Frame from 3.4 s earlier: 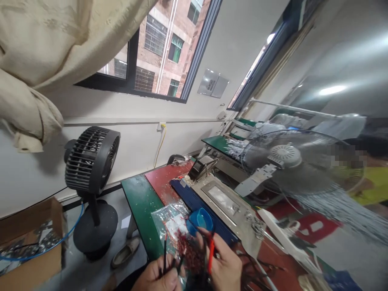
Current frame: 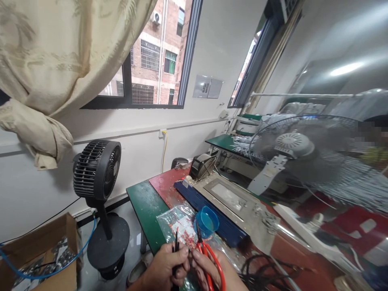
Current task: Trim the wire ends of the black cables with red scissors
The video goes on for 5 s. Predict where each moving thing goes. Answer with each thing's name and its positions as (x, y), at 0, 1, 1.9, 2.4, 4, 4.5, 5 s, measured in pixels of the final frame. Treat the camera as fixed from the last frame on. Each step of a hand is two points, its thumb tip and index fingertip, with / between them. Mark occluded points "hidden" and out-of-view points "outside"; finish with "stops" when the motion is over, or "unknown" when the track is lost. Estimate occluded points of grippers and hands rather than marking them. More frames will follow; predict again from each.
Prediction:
red-handled scissors: (205, 251) (204, 253) (203, 248) (207, 246) hidden hidden (274, 220)
bunch of black cables: (176, 252) (177, 254) (179, 251) (179, 256) hidden (162, 251) (168, 245)
right hand: (193, 247)/(192, 267) (195, 244)/(195, 276) (192, 246)/(195, 267) (196, 242)/(200, 266) unknown

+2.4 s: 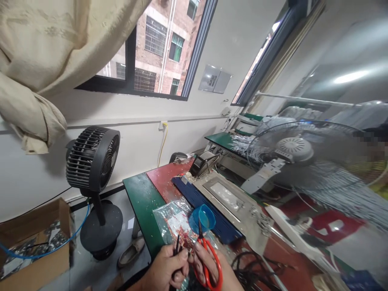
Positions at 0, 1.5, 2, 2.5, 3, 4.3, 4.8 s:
red-handled scissors: (204, 245) hidden hidden (280, 228) (223, 221) (342, 220) (263, 198)
bunch of black cables: (176, 254) hidden (159, 247) (166, 243) (160, 237) (154, 231) (170, 241)
single black cable: hidden hidden hidden (265, 231) (219, 240) (322, 262) (267, 236)

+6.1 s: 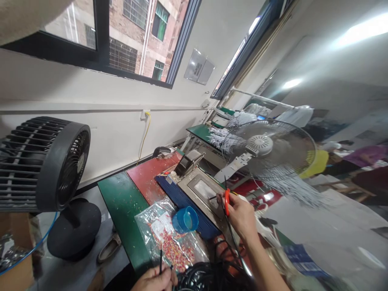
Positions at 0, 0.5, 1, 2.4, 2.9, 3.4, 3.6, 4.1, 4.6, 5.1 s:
red-handled scissors: (227, 199) (228, 199) (227, 200) (232, 202) (235, 204) (216, 228) (208, 238) (210, 241) (173, 250) (181, 271)
bunch of black cables: (161, 269) (160, 269) (160, 269) (160, 270) (160, 272) (151, 281) (144, 283) outside outside (146, 290)
single black cable: (230, 230) (232, 230) (230, 229) (232, 231) (234, 233) (212, 252) (203, 260) (203, 262) (179, 285) hidden
left hand: (169, 267)/(174, 283) (169, 267)/(174, 282) (167, 266)/(172, 282) (168, 267)/(174, 284) (168, 269)/(174, 286) (161, 280)/(164, 290) (156, 279)/(156, 289) (151, 286)/(152, 278) outside (163, 282)/(159, 288)
right hand: (222, 195)/(220, 197) (222, 194)/(222, 199) (222, 197)/(221, 199) (224, 197)/(228, 208) (225, 199)/(229, 209) unknown

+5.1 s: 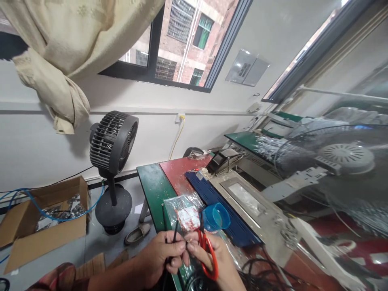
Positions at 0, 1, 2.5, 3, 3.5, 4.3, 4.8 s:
red-handled scissors: (205, 245) (209, 237) hidden (212, 236) (210, 243) stops
bunch of black cables: (172, 244) (173, 237) (167, 228) (172, 231) (178, 238) (180, 238) (181, 238)
left hand: (188, 242)/(183, 249) (190, 237)/(184, 237) (183, 223)/(182, 227) (188, 230)/(186, 228) (196, 240)/(192, 243) stops
right hand: (187, 250)/(183, 242) (193, 237)/(192, 242) unknown

